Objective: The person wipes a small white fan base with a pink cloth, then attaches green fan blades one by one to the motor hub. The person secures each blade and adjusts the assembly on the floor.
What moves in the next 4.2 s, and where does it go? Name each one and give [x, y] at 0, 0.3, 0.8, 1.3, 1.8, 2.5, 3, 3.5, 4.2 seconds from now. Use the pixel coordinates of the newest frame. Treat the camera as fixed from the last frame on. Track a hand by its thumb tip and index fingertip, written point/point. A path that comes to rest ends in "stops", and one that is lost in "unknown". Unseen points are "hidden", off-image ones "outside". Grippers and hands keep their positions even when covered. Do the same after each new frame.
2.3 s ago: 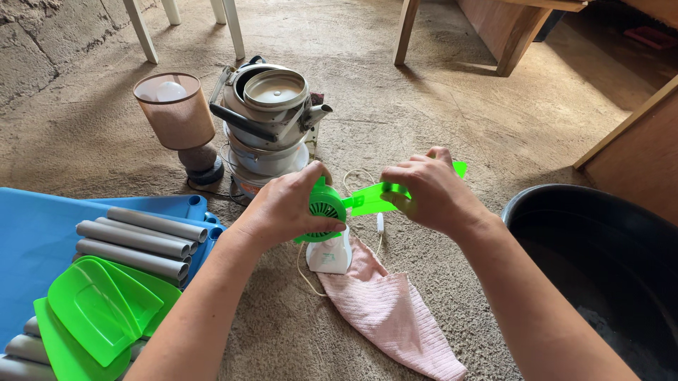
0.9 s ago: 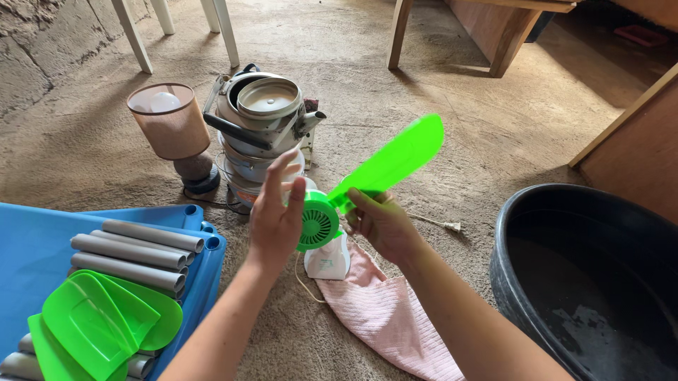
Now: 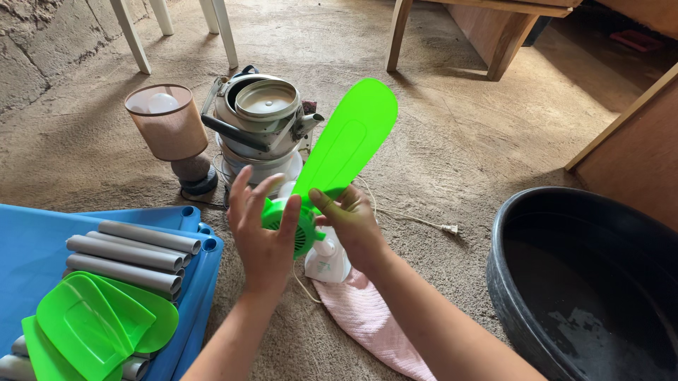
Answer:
small white fan with green motor hub: [300, 229] [314, 229] [329, 222] [328, 220] [319, 220] [313, 220] [316, 221] [332, 226] [333, 233]
green plastic fan blade: [347, 138] [337, 124] [346, 117] [344, 123] [359, 132] [363, 141] [383, 154] [397, 221] [404, 236]
left hand: [297, 199]/[281, 182] [305, 184]/[303, 179] [313, 183]/[313, 176] [309, 189]/[310, 192] [341, 215]/[288, 174] [333, 224]/[293, 191] [331, 233]/[310, 187] [328, 185]/[322, 183] [325, 188]/[321, 197]
right hand: [315, 193]/[312, 192] [321, 186]/[320, 181] [351, 177]/[336, 183] [344, 183]/[335, 194] [337, 182]/[333, 183] [328, 191]/[326, 201] [408, 158]/[444, 128] [361, 219]/[367, 218] [359, 227]/[369, 228]

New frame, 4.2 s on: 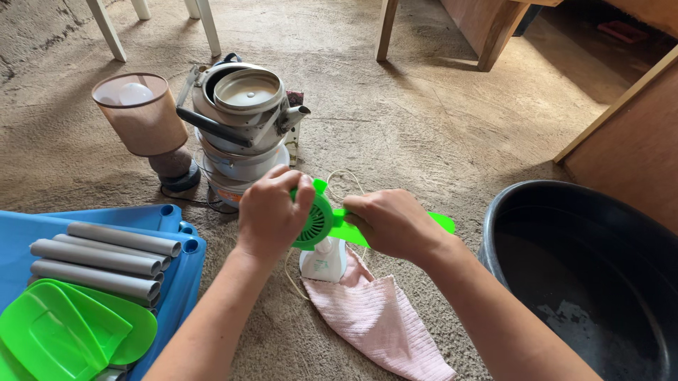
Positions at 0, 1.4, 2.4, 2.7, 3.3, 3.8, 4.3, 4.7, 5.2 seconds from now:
green plastic fan blade: [392, 228] [387, 238] [383, 252] [383, 252] [383, 252] [383, 252] [383, 252] [383, 252] [395, 247]
green plastic fan blade: [51, 332] [51, 332] [51, 332] [51, 332] [75, 331] outside [187, 90] [399, 95] [421, 150]
left hand: [309, 179]/[306, 188] [317, 177]/[311, 188] [303, 181]/[302, 166] [229, 185]/[237, 173] [99, 293]/[28, 284] [26, 234]/outside [300, 116]/outside [330, 150]/[314, 109] [344, 216]/[324, 169]
right hand: [346, 219]/[357, 220] [337, 228]/[337, 221] [331, 187]/[327, 162] [235, 222]/[224, 193] [160, 228]/[157, 214] [210, 230]/[198, 222] [282, 187]/[287, 142] [371, 134]/[362, 125] [399, 170]/[386, 161]

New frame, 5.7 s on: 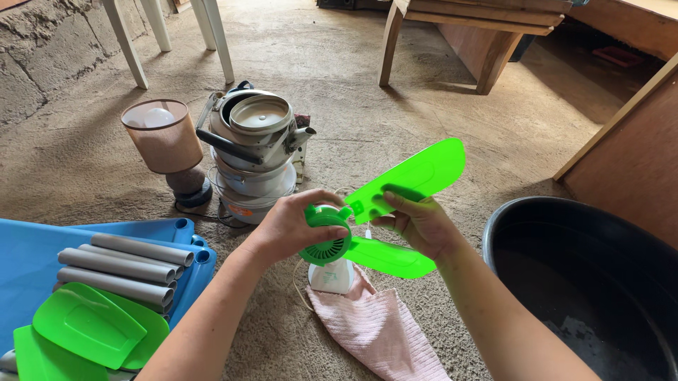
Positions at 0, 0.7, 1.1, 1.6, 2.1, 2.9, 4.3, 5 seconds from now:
green plastic fan blade: [390, 258] [391, 266] [380, 270] [382, 272] [381, 271] [361, 284] [356, 291] [337, 295]
green plastic fan blade: [408, 180] [399, 177] [393, 182] [395, 183] [392, 182] [402, 211] [417, 226] [410, 246]
left hand: [345, 235]/[342, 205] [345, 241]/[349, 204] [345, 238]/[342, 198] [313, 181]/[330, 208] [311, 181]/[328, 205] [314, 190]/[321, 196] [342, 188]/[338, 201] [348, 193]/[343, 202]
right hand: [391, 194]/[383, 189] [383, 196]/[374, 193] [380, 200]/[371, 197] [372, 212]/[364, 212] [366, 214]/[360, 216] [437, 194]/[427, 197] [369, 229]/[378, 228] [369, 236]/[379, 236]

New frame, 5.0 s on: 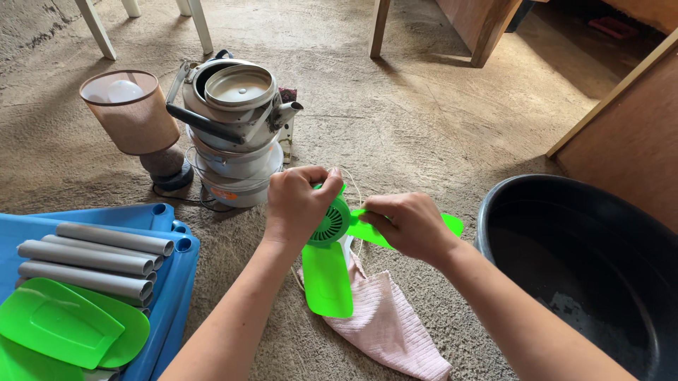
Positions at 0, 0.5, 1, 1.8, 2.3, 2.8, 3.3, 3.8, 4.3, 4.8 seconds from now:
small white fan with green motor hub: [328, 222] [330, 220] [335, 215] [334, 224] [333, 226] [329, 222] [335, 223] [343, 218] [351, 210] [358, 203]
green plastic fan blade: [326, 279] [354, 273] [381, 271] [398, 247] [397, 252] [375, 260] [353, 275] [335, 280] [336, 264] [314, 263]
green plastic fan blade: [406, 228] [413, 195] [414, 167] [400, 140] [401, 146] [415, 178] [414, 205] [429, 235] [431, 229] [392, 248]
left hand: [337, 170]/[332, 180] [321, 161]/[319, 176] [317, 157]/[321, 175] [333, 165]/[328, 179] [329, 170]/[324, 182] [330, 169]/[324, 164] [339, 183]/[335, 178] [340, 236]/[320, 218] [317, 270]/[310, 241] [316, 263]/[325, 261]
right hand: [360, 216]/[370, 216] [357, 231]/[367, 209] [349, 236]/[345, 236] [353, 230]/[352, 224] [350, 232]/[352, 228] [346, 245]/[356, 247] [348, 210]/[362, 200] [320, 213]/[335, 196] [349, 194]/[358, 188] [354, 178]/[364, 174]

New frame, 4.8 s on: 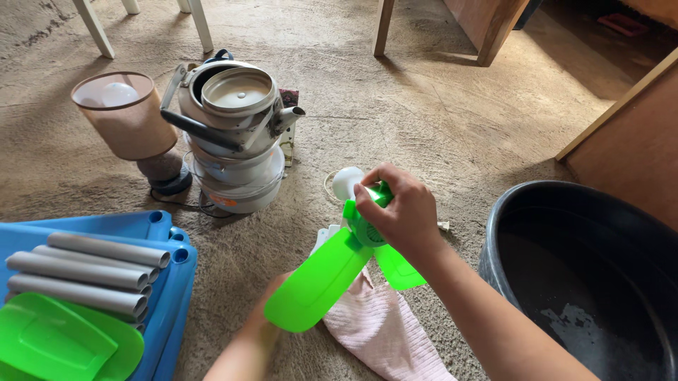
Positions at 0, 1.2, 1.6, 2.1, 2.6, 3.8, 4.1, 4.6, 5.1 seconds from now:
small white fan with green motor hub: [362, 217] [327, 264] [332, 263] [340, 252] [342, 249] [344, 244] [343, 244] [339, 247] [336, 255]
green plastic fan blade: [315, 282] [307, 343] [324, 335] [317, 326] [318, 324] [319, 318] [319, 318] [315, 319] [268, 304]
green plastic fan blade: [398, 267] hidden hidden [417, 272] [386, 298] [387, 294] [387, 294] [371, 301] [356, 308]
green plastic fan blade: [53, 338] [53, 338] [53, 338] [53, 338] [58, 343] [67, 348] [49, 328] [104, 216] [258, 177]
left hand: [318, 274]/[327, 271] [228, 270]/[233, 266] [173, 323]/[174, 305] [331, 289]/[324, 280] [84, 327]/[120, 300] [78, 375]/[101, 307] [92, 337]/[101, 299] [93, 194]/[86, 206] [229, 182]/[241, 180]
right hand: [357, 191]/[368, 186] [255, 244]/[260, 220] [255, 272]/[275, 258] [275, 239]/[286, 237] [294, 236]/[308, 236] [297, 228]/[315, 233] [298, 227]/[314, 232] [291, 228]/[287, 210] [296, 199]/[321, 148]

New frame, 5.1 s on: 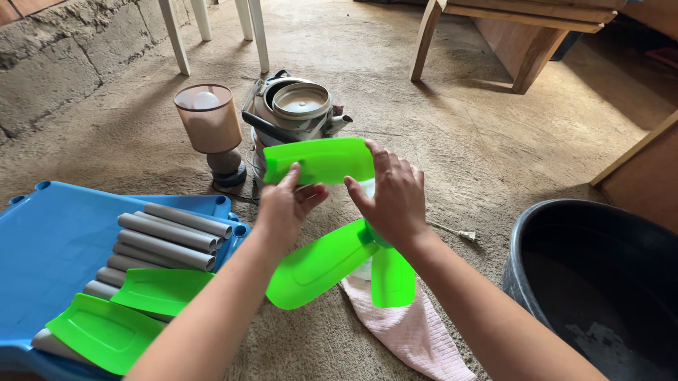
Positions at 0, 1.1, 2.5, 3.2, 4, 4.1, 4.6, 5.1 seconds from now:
small white fan with green motor hub: [377, 231] [399, 217] [391, 221] [391, 221] [389, 221] [389, 222] [394, 220] [395, 220]
green plastic fan blade: [319, 265] [338, 275] [377, 282] [377, 281] [375, 282] [373, 281] [377, 280] [378, 280]
green plastic fan blade: [392, 276] [408, 270] [449, 242] stops
green plastic fan blade: [320, 162] [476, 136] [490, 161] [492, 158] [500, 165] [506, 164] stops
left hand: [295, 167]/[303, 167] [404, 234]/[396, 189] [393, 237]/[375, 198] [394, 236]/[376, 197] [393, 237]/[375, 199] [392, 237]/[376, 199] [397, 234]/[380, 197] [398, 233]/[381, 197]
right hand: [349, 182]/[372, 142] [483, 146]/[481, 137] [476, 168]/[483, 161] [479, 165]/[484, 158] [460, 189]/[454, 184] [459, 194]/[451, 187] [470, 182]/[461, 175] [465, 183]/[453, 179]

